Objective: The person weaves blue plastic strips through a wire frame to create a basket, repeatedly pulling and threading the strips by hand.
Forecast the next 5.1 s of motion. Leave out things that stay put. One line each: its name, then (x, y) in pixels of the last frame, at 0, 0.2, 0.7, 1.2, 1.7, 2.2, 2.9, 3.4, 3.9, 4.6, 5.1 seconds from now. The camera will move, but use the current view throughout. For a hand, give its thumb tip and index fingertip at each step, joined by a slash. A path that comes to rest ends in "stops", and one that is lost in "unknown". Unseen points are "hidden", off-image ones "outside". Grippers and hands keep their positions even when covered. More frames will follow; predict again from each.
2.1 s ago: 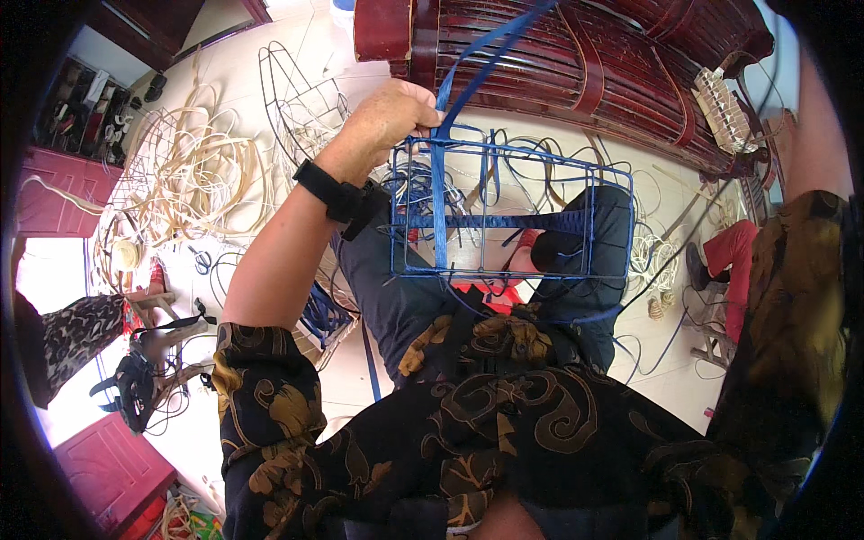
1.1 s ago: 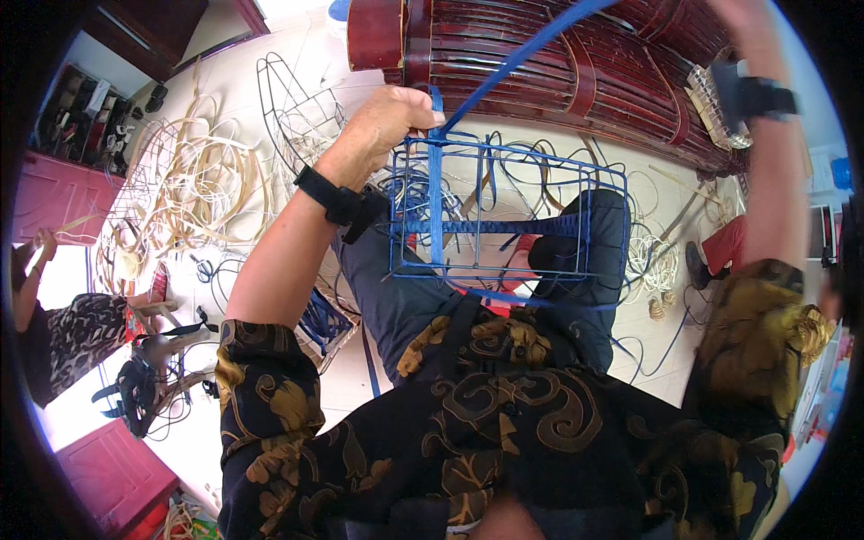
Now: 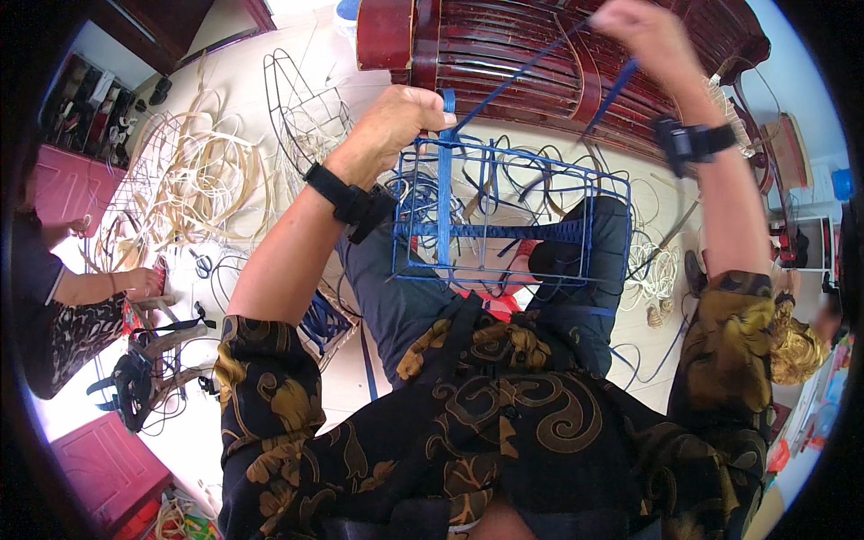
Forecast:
long blue plastic strip: (527, 67) (590, 71) (607, 82) (469, 127) (576, 107) (546, 95) (486, 95) (622, 133) (543, 109) (589, 83) (641, 228)

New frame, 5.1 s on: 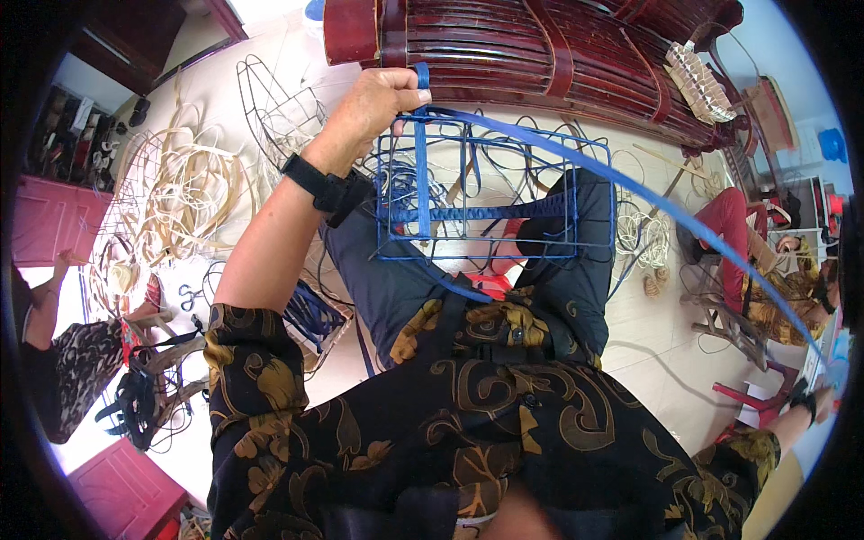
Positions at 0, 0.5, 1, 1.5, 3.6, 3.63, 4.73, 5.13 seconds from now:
blue wire basket frame: (495, 192) (500, 192) (500, 189) (501, 193) (511, 190) (511, 190) (522, 193) (527, 195)
long blue plastic strip: (621, 182) (552, 176) (525, 129) (649, 281) (455, 252) (455, 253) (446, 254) (457, 266)
left hand: (427, 93)/(425, 107) (432, 91)/(432, 104) (432, 92)/(428, 107) (434, 98)/(429, 110) (423, 246)/(417, 250) (431, 246)/(424, 253) (436, 241)/(447, 254) (432, 238)/(451, 253)

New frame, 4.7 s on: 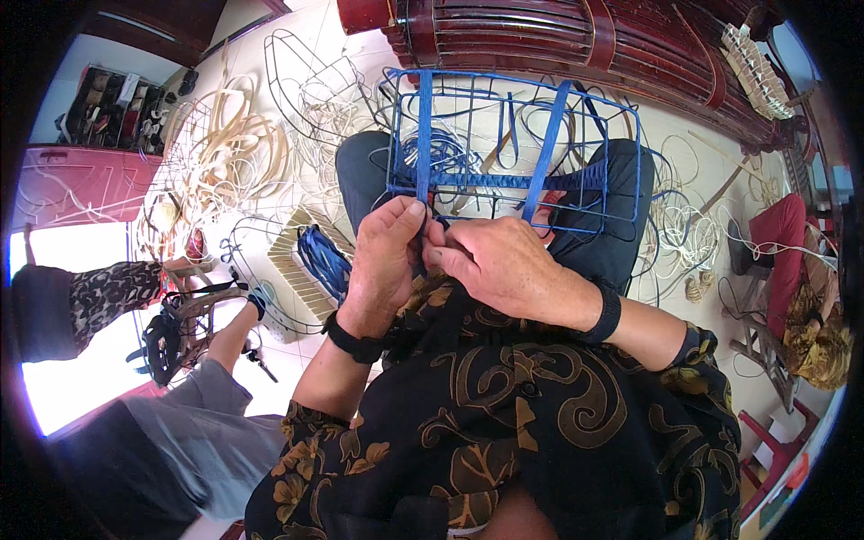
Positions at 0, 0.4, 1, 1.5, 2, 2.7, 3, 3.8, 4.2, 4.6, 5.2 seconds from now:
long blue plastic strip: (424, 216) (429, 229) (559, 244) (436, 234) (432, 235) (452, 243) (447, 235) (425, 228) (421, 237) (423, 225) (426, 220)
left hand: (415, 202)/(426, 216) (398, 197)/(420, 214) (413, 195)/(439, 198) (416, 222)/(427, 245) (431, 241)/(439, 254) (415, 206)/(424, 192) (427, 211)/(430, 195) (414, 203)/(416, 188) (415, 205)/(427, 187) stops
right hand: (436, 252)/(463, 252) (469, 253)/(491, 262) (728, 364)/(734, 345) (459, 246)/(463, 243) (433, 230)/(435, 243) (449, 232)/(450, 249) (445, 235)/(459, 252) (423, 238)/(437, 257) (425, 234)/(435, 250) (426, 235)/(437, 252) (433, 236)/(446, 247)

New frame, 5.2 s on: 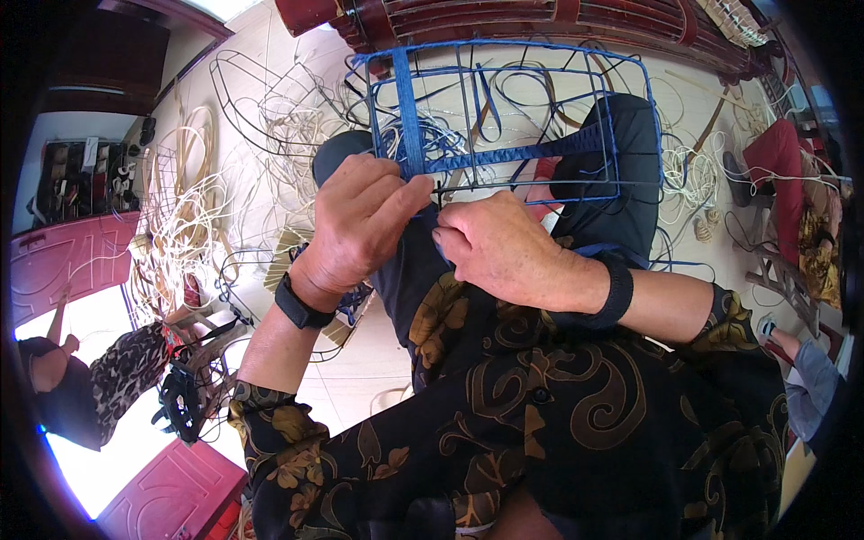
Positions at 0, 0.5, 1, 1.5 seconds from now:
long blue plastic strip: (429, 220) (437, 214) (456, 233) (454, 230)
right hand: (441, 237)/(457, 245) (467, 240)/(472, 235) (493, 144)/(512, 157) (471, 202)/(418, 188)

